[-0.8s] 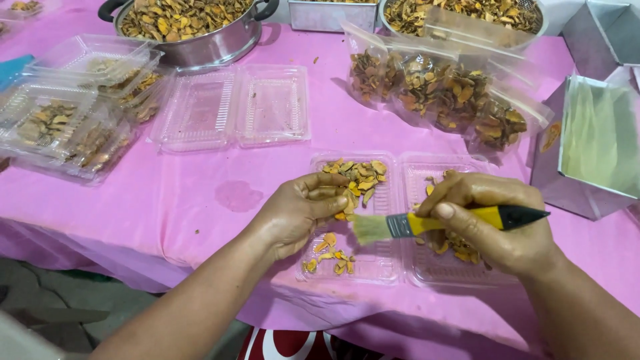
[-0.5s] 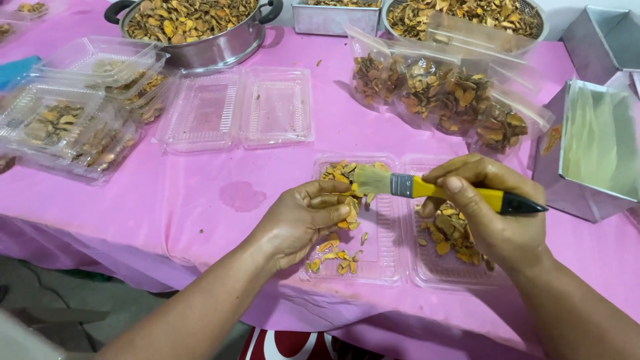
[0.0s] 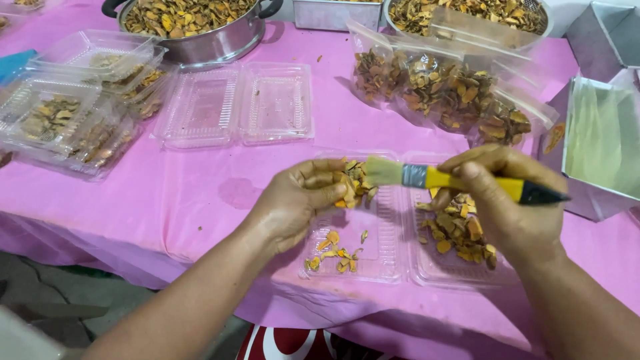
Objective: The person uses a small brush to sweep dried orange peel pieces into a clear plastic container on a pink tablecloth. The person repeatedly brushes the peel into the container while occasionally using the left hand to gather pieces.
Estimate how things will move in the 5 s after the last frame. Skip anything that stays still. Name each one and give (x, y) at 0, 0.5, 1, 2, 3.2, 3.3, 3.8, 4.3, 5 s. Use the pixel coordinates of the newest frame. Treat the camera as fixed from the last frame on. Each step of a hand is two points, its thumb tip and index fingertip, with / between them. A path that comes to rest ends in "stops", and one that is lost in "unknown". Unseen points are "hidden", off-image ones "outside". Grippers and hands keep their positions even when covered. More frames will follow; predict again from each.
yellow-handled brush: (464, 183) (462, 176) (459, 187) (439, 207) (437, 209) (437, 209) (435, 209) (454, 200) (441, 219)
small handful of dried peel pieces: (334, 254) (334, 254) (342, 254) (341, 265) (335, 259) (335, 258) (334, 257) (341, 243) (342, 210)
left hand: (340, 193)/(346, 169) (326, 169)/(352, 145) (336, 250)/(349, 260) (343, 265)/(336, 275) (324, 258)/(322, 268) (317, 260)/(322, 270) (319, 252)/(322, 264) (346, 235)/(354, 233) (343, 204)/(343, 197)
right hand: (462, 172)/(455, 181) (453, 159)/(448, 166) (445, 170)/(441, 179) (421, 194)/(427, 208) (418, 198)/(426, 213) (418, 198)/(426, 212) (417, 199)/(423, 210) (441, 183)/(437, 190) (432, 200)/(432, 217)

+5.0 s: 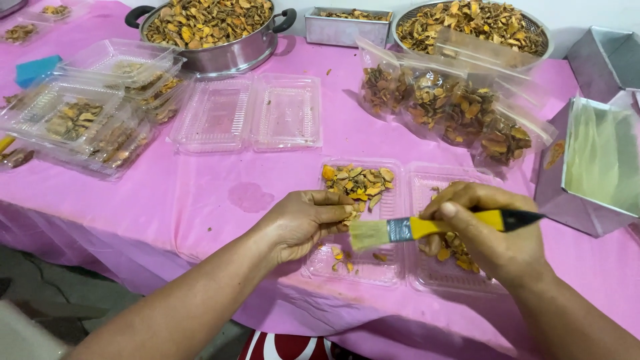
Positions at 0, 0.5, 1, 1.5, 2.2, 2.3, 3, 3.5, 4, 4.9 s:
yellow-handled brush: (446, 226) (460, 195) (463, 193) (450, 195) (445, 198) (445, 198) (441, 199) (453, 199) (450, 222) (452, 204)
small handful of dried peel pieces: (350, 215) (351, 188) (357, 181) (353, 187) stops
left hand: (350, 211)/(350, 204) (353, 181)/(354, 174) (321, 184)/(342, 187) (347, 230)/(361, 230) (377, 273)/(369, 270) (356, 262)/(353, 269) (318, 267)/(323, 276) (348, 240)/(328, 254) (341, 182)/(341, 168) (339, 259)/(336, 270)
right hand: (437, 207)/(437, 224) (450, 177)/(445, 184) (449, 176)/(446, 185) (435, 181)/(437, 190) (431, 186)/(434, 193) (429, 187)/(433, 194) (427, 190)/(430, 196) (441, 190)/(437, 193) (435, 208)/(438, 222) (437, 192)/(435, 198)

